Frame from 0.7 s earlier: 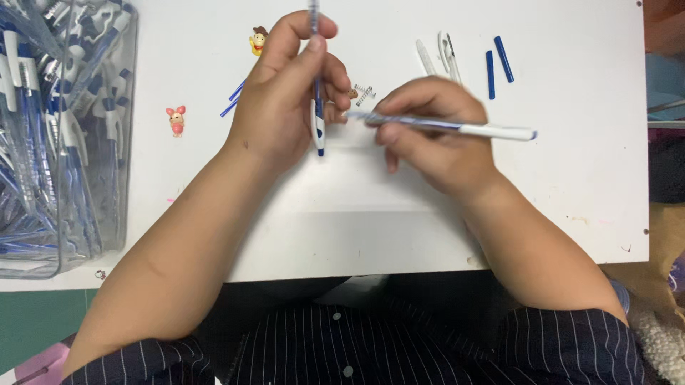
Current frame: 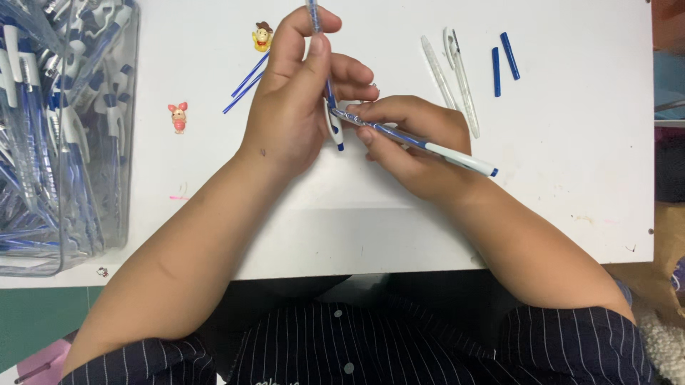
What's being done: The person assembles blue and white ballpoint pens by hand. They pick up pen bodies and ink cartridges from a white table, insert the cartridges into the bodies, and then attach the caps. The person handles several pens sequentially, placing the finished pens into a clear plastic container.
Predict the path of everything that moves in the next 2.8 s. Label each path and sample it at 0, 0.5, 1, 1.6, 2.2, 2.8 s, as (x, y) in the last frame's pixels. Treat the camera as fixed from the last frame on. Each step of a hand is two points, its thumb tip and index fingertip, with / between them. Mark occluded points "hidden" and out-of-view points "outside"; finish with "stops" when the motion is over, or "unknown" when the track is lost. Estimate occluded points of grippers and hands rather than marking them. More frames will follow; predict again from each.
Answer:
blue and white ballpoint pen: (325, 77) (329, 76) (298, 61) (310, 56) (313, 61) (345, 59)
blue and white ballpoint pen: (415, 142) (415, 152) (494, 78) (414, 52) (394, 141) (453, 139)
clear empty pen barrel: (440, 78) (440, 78) (440, 78) (406, 35) (416, 37) (416, 37)
left hand: (321, 39)/(337, 30) (332, 47)/(339, 38) (289, 20)/(297, 8) (312, 30)/(320, 5) (300, 27)/(314, 18) (339, 55)/(364, 58)
right hand: (366, 132)/(359, 115) (366, 136)/(355, 123) (459, 43)/(456, 42) (420, 55)/(397, 41) (352, 137)/(353, 115) (389, 121)/(386, 93)

